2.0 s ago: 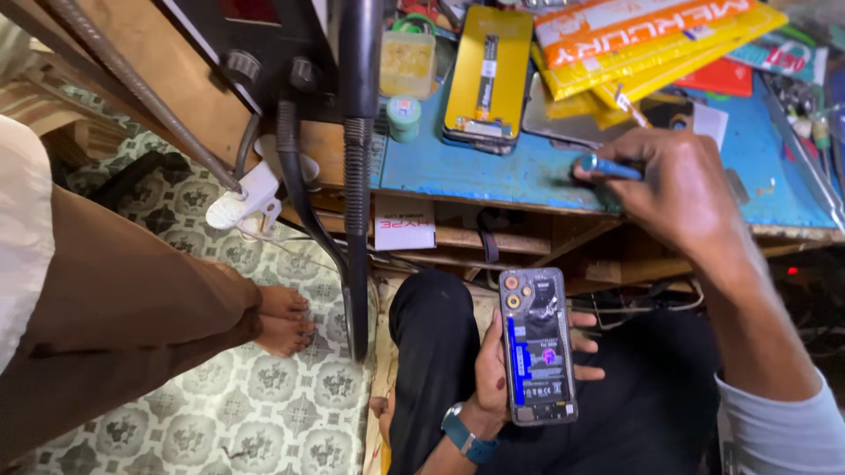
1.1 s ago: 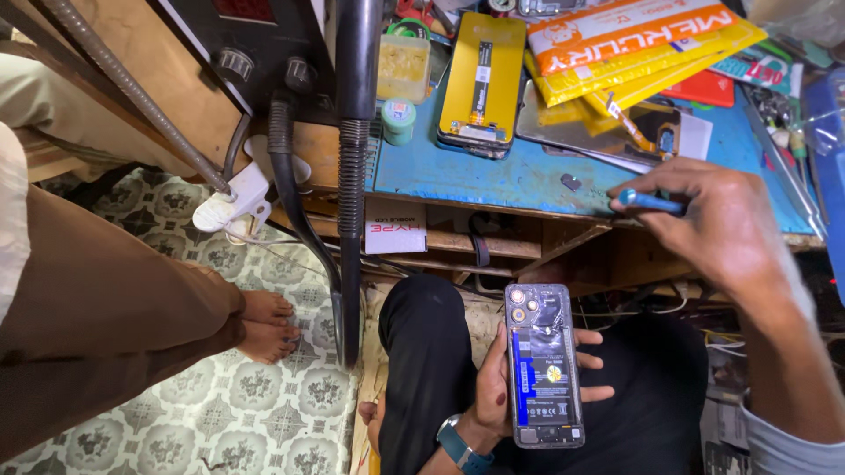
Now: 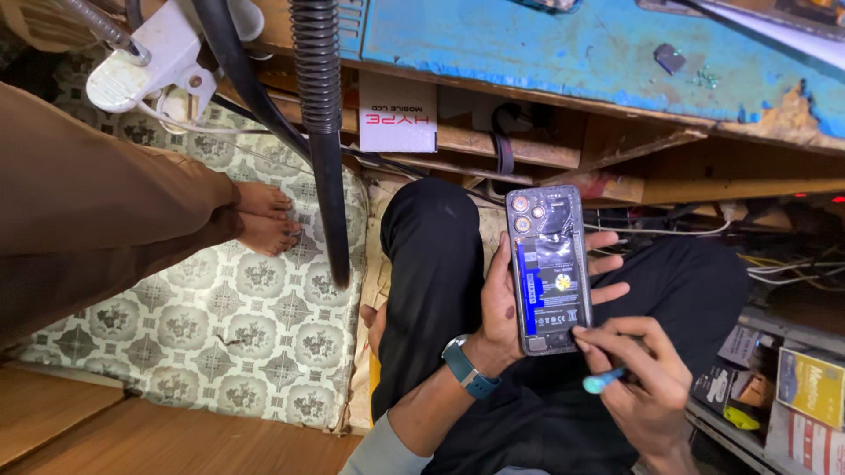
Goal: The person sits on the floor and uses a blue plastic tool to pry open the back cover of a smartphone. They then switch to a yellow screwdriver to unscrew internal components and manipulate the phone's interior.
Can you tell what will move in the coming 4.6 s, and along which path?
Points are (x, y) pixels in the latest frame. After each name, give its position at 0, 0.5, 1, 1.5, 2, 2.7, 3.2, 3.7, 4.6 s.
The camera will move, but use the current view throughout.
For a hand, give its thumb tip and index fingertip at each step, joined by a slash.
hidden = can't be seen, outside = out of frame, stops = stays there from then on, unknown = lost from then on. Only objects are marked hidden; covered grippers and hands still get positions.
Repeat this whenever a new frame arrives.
blue precision screwdriver: (607, 379) (609, 368) (628, 360) (660, 335) (651, 347) (617, 336) (612, 343) (602, 335) (723, 363)
left hand: (501, 228)/(581, 219) (499, 226)/(578, 212) (499, 225)/(582, 209) (499, 226)/(577, 211) (497, 227)/(576, 212) (491, 225)/(576, 212) (493, 222)/(587, 221) (491, 221)/(580, 205) (491, 221)/(569, 199)
right hand: (582, 344)/(585, 326) (579, 338)/(580, 316) (592, 349)/(594, 322) (639, 329)/(744, 321) (630, 333)/(723, 347) (588, 334)/(672, 341) (577, 332)/(637, 328) (572, 330)/(653, 325) (663, 356)/(659, 357)

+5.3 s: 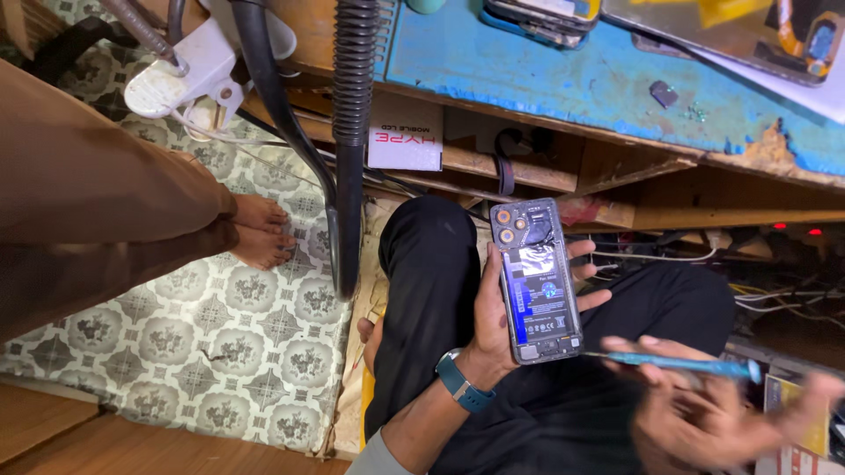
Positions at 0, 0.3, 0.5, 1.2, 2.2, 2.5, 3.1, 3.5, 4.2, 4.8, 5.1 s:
smartphone with back cover removed: (536, 280) (533, 281) (534, 281) (531, 280) (529, 278) (530, 279) (541, 284) (543, 290) (555, 299) (564, 308) (567, 309)
blue precision screwdriver: (673, 363) (630, 350) (629, 352) (589, 351) (593, 350) (593, 355) (838, 131) (799, 124) (802, 208) (623, 314) (628, 314)
left hand: (488, 243)/(565, 227) (487, 243)/(566, 229) (488, 243)/(565, 229) (484, 243)/(561, 227) (484, 243)/(562, 227) (484, 242)/(556, 222) (495, 242)/(569, 227) (496, 248)/(570, 234) (515, 251)/(588, 233) (524, 263)/(591, 273) (528, 264)/(595, 269)
right hand: (651, 358)/(790, 367) (611, 345)/(690, 343) (605, 346)/(678, 351) (569, 353)/(633, 344) (582, 351)/(642, 319) (560, 351)/(632, 352) (749, 140)/(759, 105) (746, 124)/(750, 96) (766, 173)/(766, 179) (607, 285)/(603, 269) (614, 286)/(601, 266)

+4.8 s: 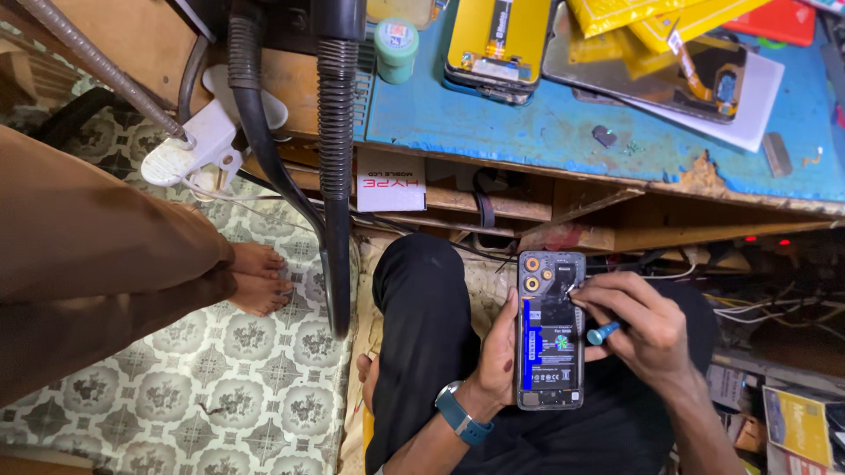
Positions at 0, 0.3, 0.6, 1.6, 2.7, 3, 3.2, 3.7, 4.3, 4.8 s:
blue precision screwdriver: (605, 331) (610, 331) (614, 320) (642, 295) (613, 289) (613, 293) (618, 294) (607, 296) (610, 298) (605, 292)
right hand: (587, 305)/(581, 289) (594, 305)/(579, 287) (596, 306)/(592, 280) (613, 291)/(709, 271) (590, 301)/(653, 270) (590, 304)/(656, 266) (591, 309)/(653, 270) (589, 306)/(651, 273) (587, 306)/(648, 276) (587, 296)/(649, 271)

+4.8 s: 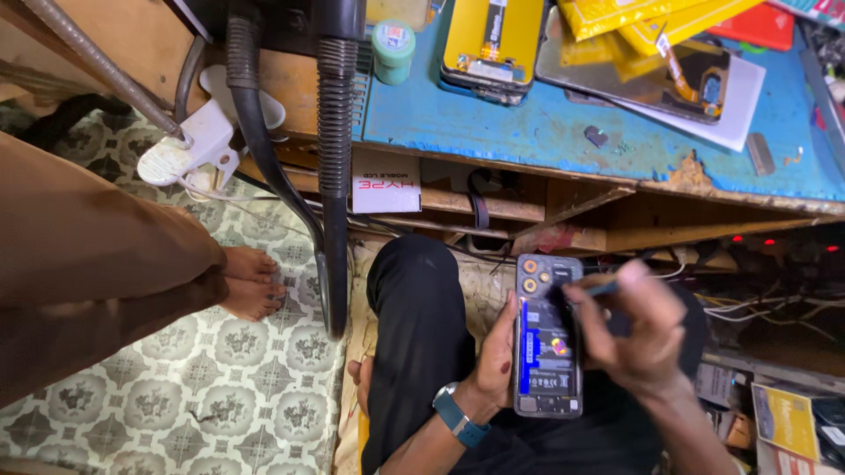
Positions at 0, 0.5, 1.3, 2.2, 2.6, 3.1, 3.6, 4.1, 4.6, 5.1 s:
blue precision screwdriver: (598, 289) (688, 145) (720, 176) (566, 331) (572, 331) (576, 323) (621, 295) (613, 294) stops
left hand: (511, 292)/(569, 299) (503, 286)/(568, 271) (507, 287)/(572, 273) (525, 300)/(568, 303) (526, 300)/(577, 311) (527, 297)/(577, 319) (524, 294)/(578, 304) (522, 297)/(578, 302) stops
right hand: (581, 294)/(640, 267) (650, 154)/(657, 131) (682, 164)/(689, 159) (557, 313)/(549, 296) (554, 311)/(548, 292) (567, 310)/(560, 284) (600, 300)/(690, 282) (586, 301)/(666, 279) (582, 302)/(662, 281) (585, 301)/(659, 285)

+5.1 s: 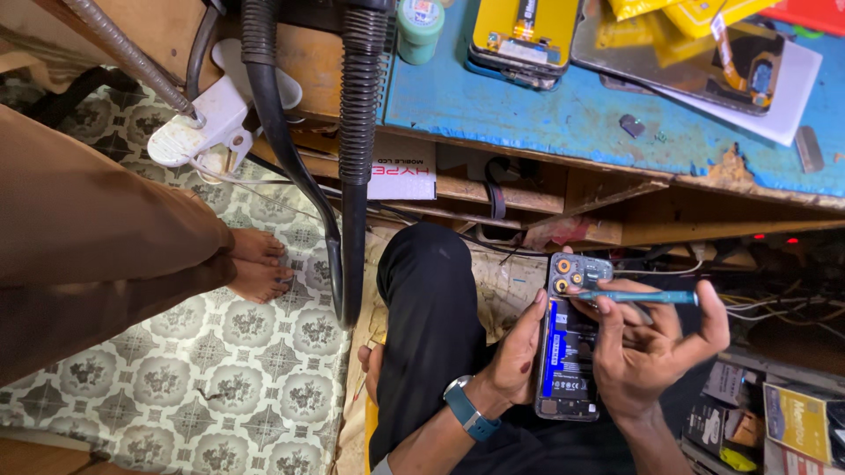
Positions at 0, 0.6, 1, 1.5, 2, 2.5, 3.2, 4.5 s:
smartphone with back cover removed: (572, 336) (572, 338) (569, 339) (571, 344) (569, 342) (569, 342) (563, 334) (552, 314)
blue precision screwdriver: (635, 296) (626, 300) (604, 307) (595, 284) (588, 285) (590, 284) (626, 277) (613, 337)
left hand: (540, 292)/(596, 292) (540, 293)/(591, 296) (539, 293)/(592, 301) (538, 296)/(587, 310) (536, 298)/(583, 307) (539, 295)/(584, 310) (531, 282)/(585, 294) (508, 271)/(569, 250)
right hand: (605, 298)/(687, 284) (597, 299)/(681, 288) (578, 308)/(649, 298) (565, 297)/(637, 258) (563, 298)/(625, 268) (558, 302)/(613, 270) (586, 287)/(665, 250) (587, 346)/(575, 334)

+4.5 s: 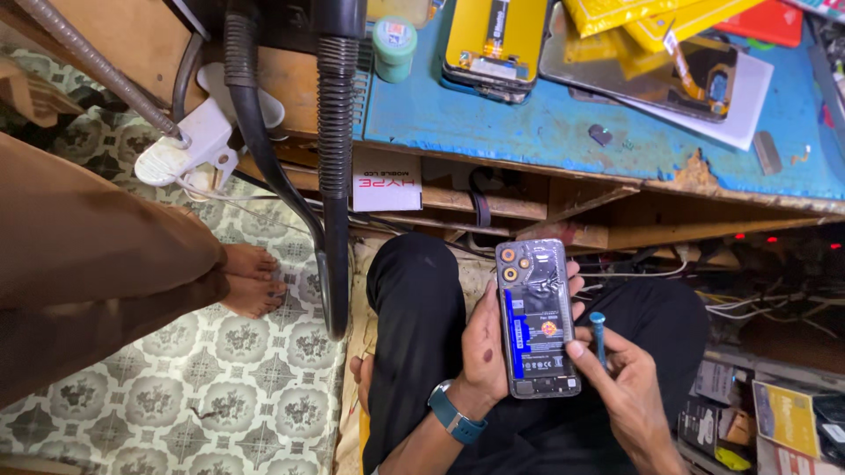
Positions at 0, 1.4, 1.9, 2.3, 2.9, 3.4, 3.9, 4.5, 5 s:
smartphone with back cover removed: (537, 318) (532, 317) (533, 317) (534, 317) (531, 317) (532, 318) (536, 319) (551, 335) (558, 344)
blue precision screwdriver: (599, 339) (589, 338) (589, 336) (592, 328) (717, 187) (690, 157) (676, 163) (615, 301) (599, 311)
left hand: (493, 277)/(552, 255) (489, 278)/(545, 255) (491, 278)/(546, 255) (492, 277)/(547, 254) (486, 276)/(541, 251) (489, 279)/(545, 252) (492, 280)/(547, 254) (514, 294)/(572, 287) (524, 299)/(583, 299)
right hand: (575, 349)/(563, 338) (572, 345)/(562, 333) (571, 345)/(562, 336) (580, 340)/(576, 324) (674, 178)/(683, 148) (686, 161)/(667, 127) (667, 153)/(669, 131) (600, 267)/(598, 256) (587, 279)/(586, 270)

